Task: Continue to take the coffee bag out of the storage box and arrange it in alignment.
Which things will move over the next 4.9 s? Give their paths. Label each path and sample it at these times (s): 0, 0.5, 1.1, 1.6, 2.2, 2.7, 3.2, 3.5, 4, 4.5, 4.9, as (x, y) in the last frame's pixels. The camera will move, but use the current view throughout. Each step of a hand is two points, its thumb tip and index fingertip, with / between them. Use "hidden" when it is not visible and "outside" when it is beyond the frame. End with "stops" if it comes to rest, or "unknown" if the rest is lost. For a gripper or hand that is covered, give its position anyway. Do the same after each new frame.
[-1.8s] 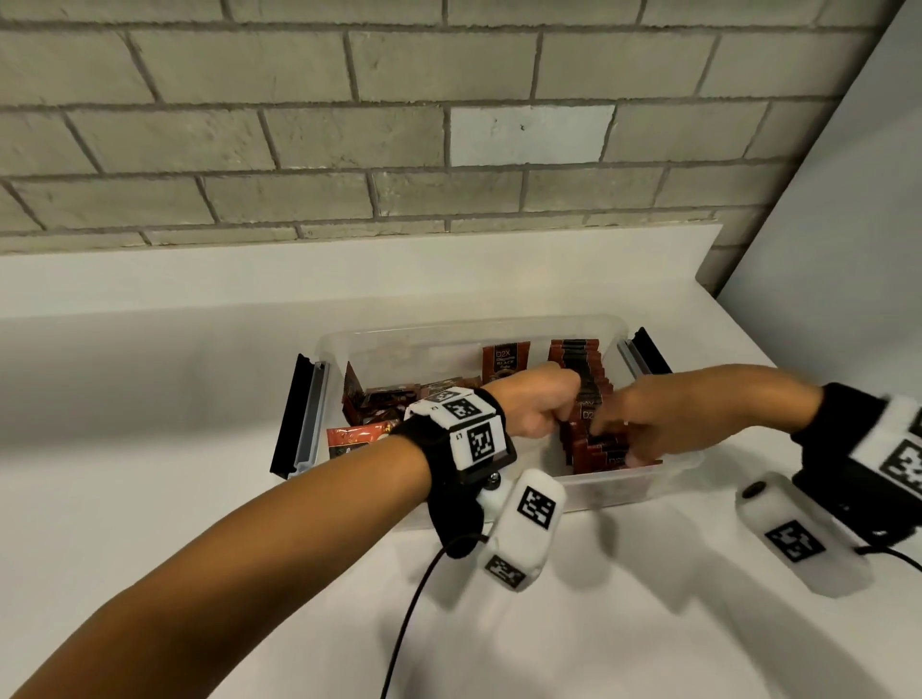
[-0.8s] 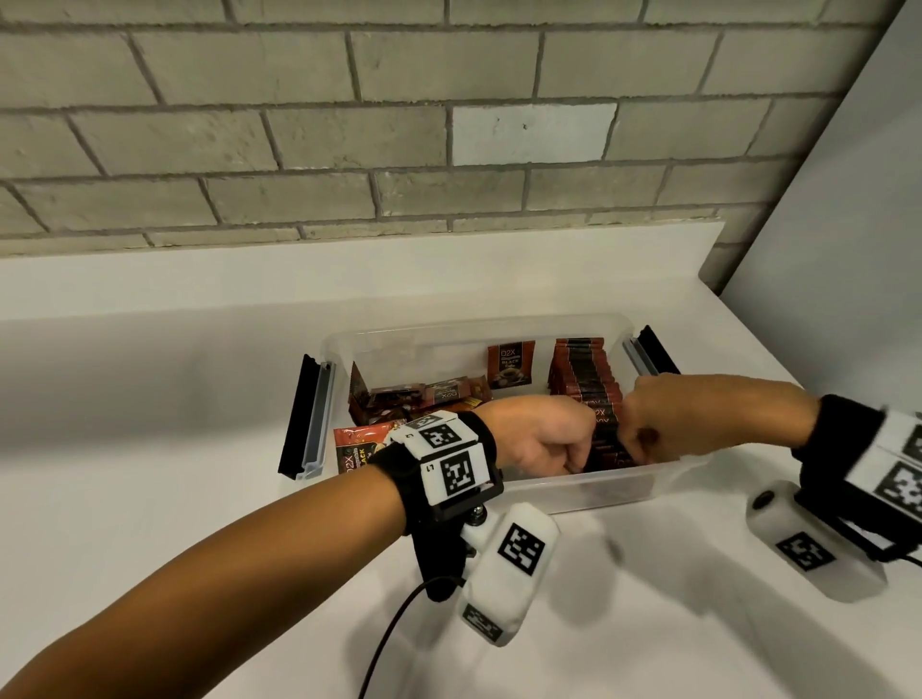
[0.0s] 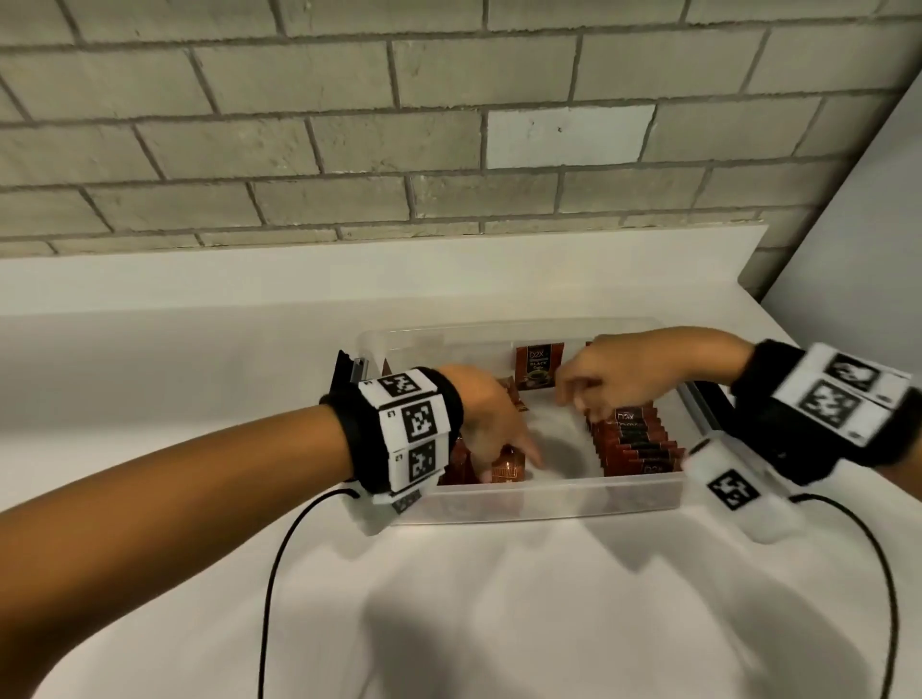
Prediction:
bunch of red coffee sachets: (487, 458) (468, 434) (446, 401) (451, 312) (477, 378) (471, 384) (498, 397) (495, 396) (475, 419) (502, 429) (521, 464)
left hand: (492, 477)/(548, 457) (453, 451)/(481, 441) (435, 408)/(463, 399) (423, 288)/(436, 261) (451, 358)/(436, 322) (458, 344)/(470, 336) (469, 398)/(462, 331) (447, 393)/(437, 340) (490, 388)/(510, 366) (493, 412)/(516, 400) (548, 458)/(565, 428)
right hand: (576, 404)/(559, 409) (494, 396)/(493, 410) (460, 370)/(462, 381) (501, 314)/(488, 290) (469, 380)/(497, 351) (467, 426)/(474, 373) (547, 360)/(552, 344) (567, 352)/(560, 332) (529, 369)/(534, 331) (561, 368)/(574, 339) (533, 402)/(508, 358)

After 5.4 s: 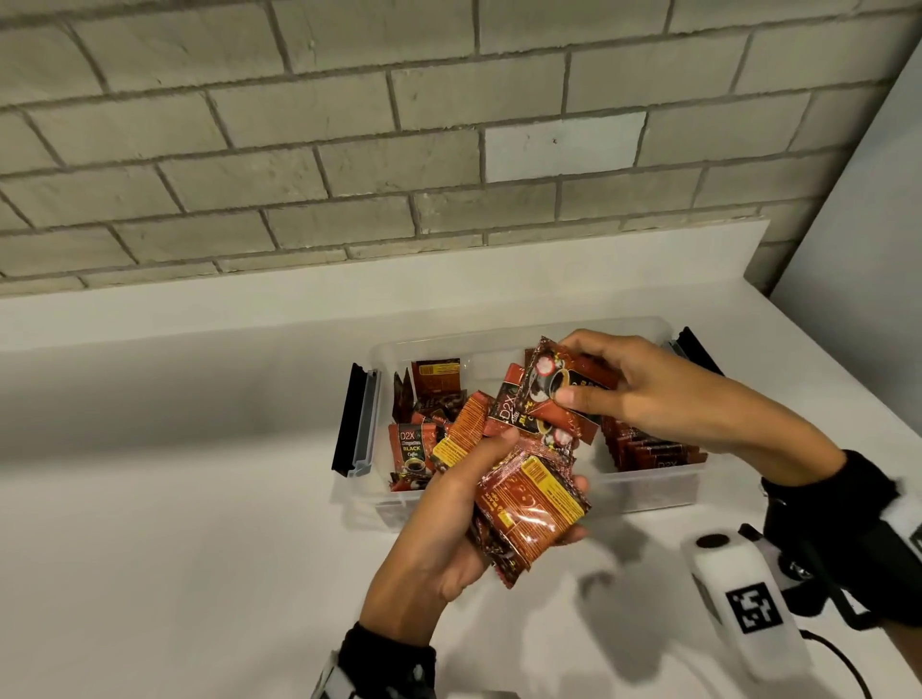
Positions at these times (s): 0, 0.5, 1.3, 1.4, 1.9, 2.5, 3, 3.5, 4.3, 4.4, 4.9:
bunch of red coffee sachets: (526, 458) (523, 466) (509, 443) (511, 445) (499, 450) (507, 444) (509, 452) (514, 442) (503, 429) (499, 427) (513, 433)
left hand: (527, 429)/(556, 427) (541, 435)/(563, 440) (506, 417)/(501, 360) (510, 411)/(500, 355) (493, 410)/(507, 386) (524, 453)/(501, 382) (529, 449)/(512, 388) (510, 440)/(505, 404) (491, 419)/(450, 364) (507, 426)/(462, 367) (493, 426)/(472, 382)
right hand: (553, 395)/(536, 372) (584, 393)/(545, 425) (587, 452)/(568, 424) (574, 469)/(565, 439) (585, 450)/(574, 444) (571, 424)/(566, 382) (558, 449)/(532, 365) (572, 423)/(563, 375) (564, 458)/(547, 433) (562, 449)/(533, 432) (561, 416)/(545, 398)

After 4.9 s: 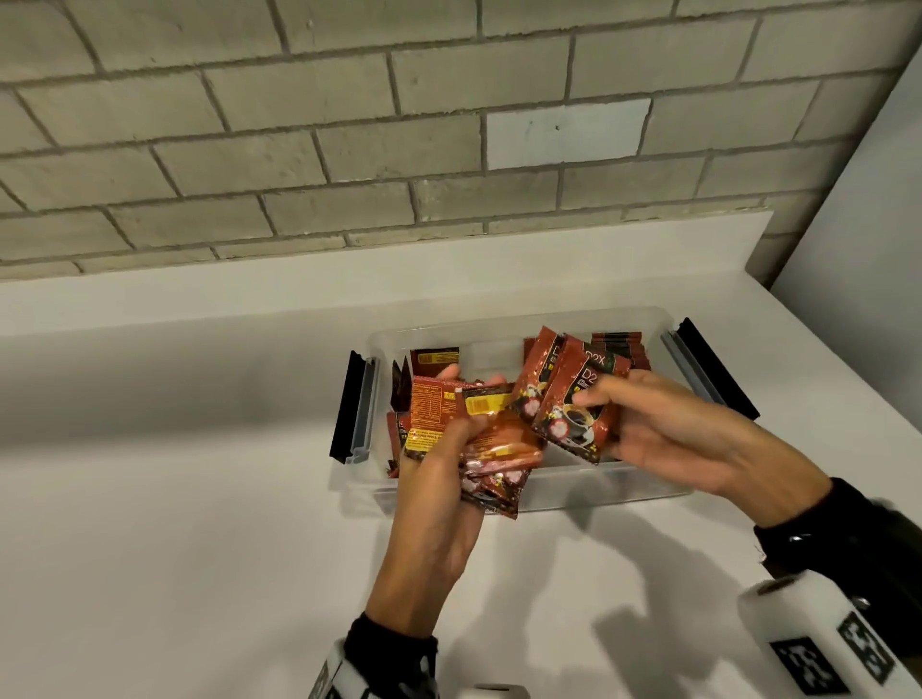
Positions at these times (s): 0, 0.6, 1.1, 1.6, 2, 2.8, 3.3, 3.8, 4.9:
bunch of red coffee sachets: (511, 421) (519, 444) (509, 446) (498, 418) (510, 427) (518, 410) (525, 427) (529, 422) (525, 407)
left hand: (491, 414)/(470, 370) (514, 441)/(515, 421) (419, 373)/(522, 396) (474, 409)/(475, 378) (500, 402)/(496, 373) (489, 391)/(484, 369) (520, 423)/(510, 390) (514, 443)/(496, 401) (500, 403)/(479, 364)
right hand: (560, 404)/(544, 387) (548, 415)/(545, 390) (549, 488)/(535, 444) (594, 435)/(603, 399) (550, 437)/(528, 412) (565, 404)/(546, 385) (579, 409)/(568, 403) (596, 407)/(572, 371) (607, 381)/(584, 365)

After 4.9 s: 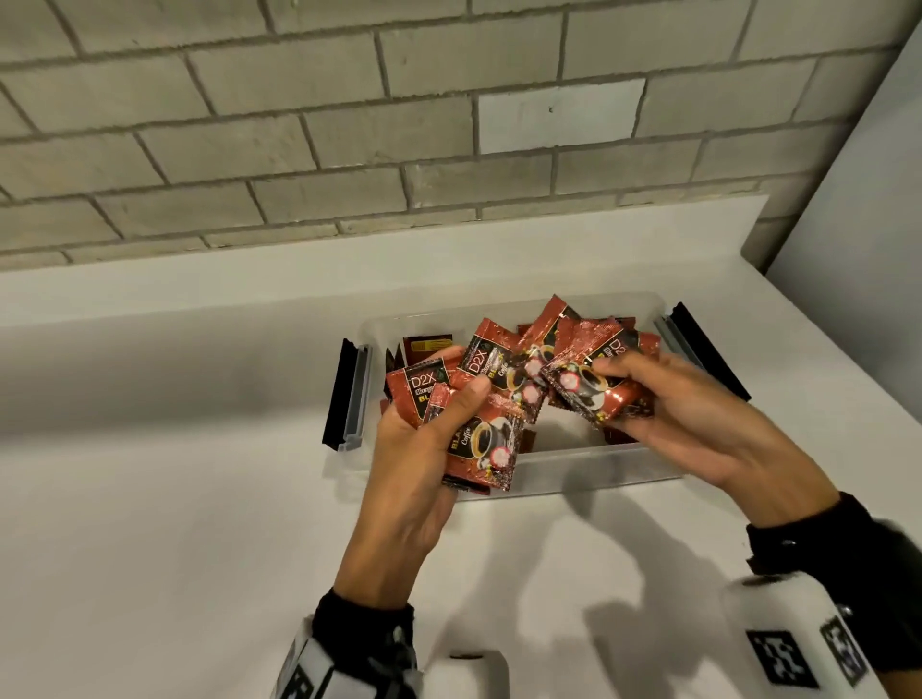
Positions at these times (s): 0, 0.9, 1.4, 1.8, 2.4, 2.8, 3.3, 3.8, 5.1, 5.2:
bunch of red coffee sachets: (516, 392) (531, 448) (557, 430) (544, 423) (527, 390) (547, 405) (530, 455) (526, 450) (527, 500) (523, 489)
left hand: (490, 388)/(470, 350) (509, 399)/(507, 395) (502, 469)/(515, 406) (500, 432)/(504, 411) (496, 396)/(481, 366) (459, 365)/(507, 372) (539, 416)/(579, 388) (565, 496)/(583, 444) (558, 534)/(571, 460) (583, 546)/(588, 461)
right hand: (597, 365)/(576, 349) (576, 445)/(564, 411) (579, 433)/(566, 390) (577, 433)/(561, 390) (583, 408)/(553, 386) (557, 402)/(537, 383) (522, 464)/(514, 401) (536, 444)/(527, 405) (518, 568)/(449, 466) (525, 562)/(462, 472)

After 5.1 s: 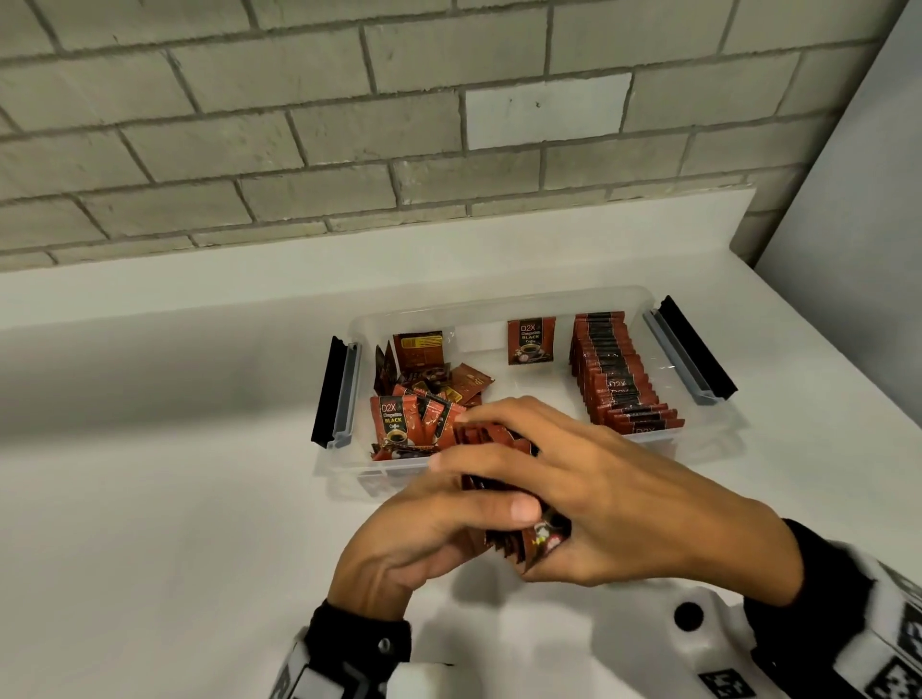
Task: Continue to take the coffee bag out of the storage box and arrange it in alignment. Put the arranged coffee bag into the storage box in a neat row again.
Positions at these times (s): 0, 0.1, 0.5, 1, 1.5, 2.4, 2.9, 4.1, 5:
bunch of red coffee sachets: (511, 493) (508, 482) (506, 479) (533, 399) (542, 360) (545, 364) (548, 373) (542, 376) (538, 377)
left hand: (541, 525)/(555, 452) (565, 536)/(572, 453) (566, 551)/(594, 480) (551, 492)/(587, 430) (518, 369)/(533, 351) (515, 401)/(530, 378) (548, 415)/(554, 401) (546, 407)/(525, 364) (551, 417)/(522, 433)
right hand: (505, 561)/(435, 460) (511, 555)/(448, 467) (510, 567)/(446, 413) (552, 457)/(521, 377) (547, 385)/(539, 356) (548, 389)/(524, 321) (549, 380)/(529, 320) (554, 401)/(535, 338) (551, 400)/(519, 349)

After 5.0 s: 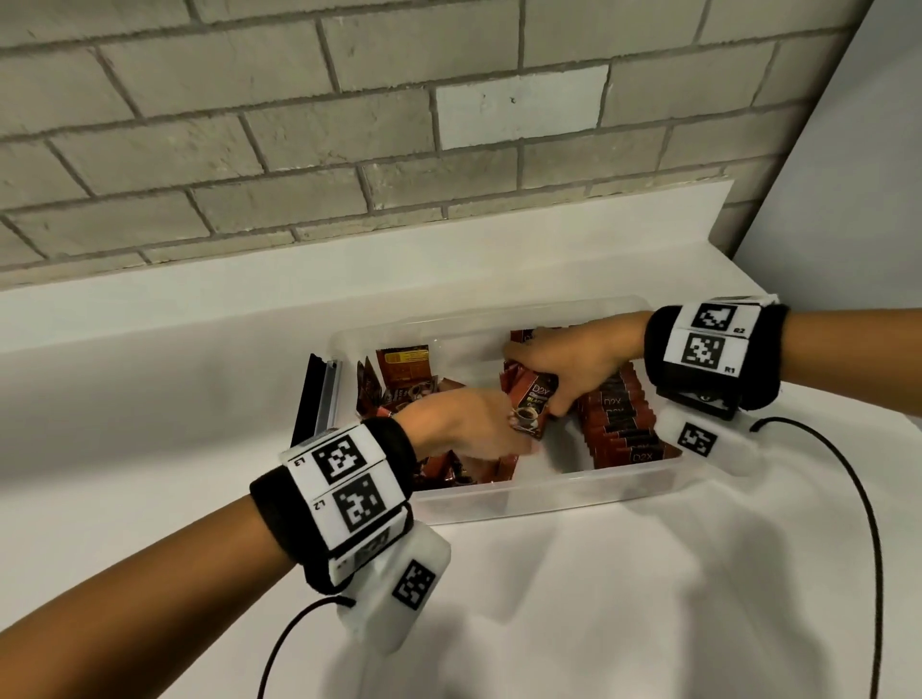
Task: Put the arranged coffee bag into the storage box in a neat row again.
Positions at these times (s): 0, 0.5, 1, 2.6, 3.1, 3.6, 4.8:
bunch of red coffee sachets: (530, 392) (522, 344) (514, 310) (529, 370) (535, 368) stops
left hand: (549, 438)/(519, 456) (554, 360)/(584, 350) (554, 311)/(571, 294) (522, 386)/(500, 372) unknown
right hand: (544, 414)/(507, 361) (557, 373)/(503, 315) (501, 356)/(452, 272) (550, 390)/(510, 325) (555, 384)/(521, 328) (583, 349)/(557, 328) (583, 336)/(565, 324)

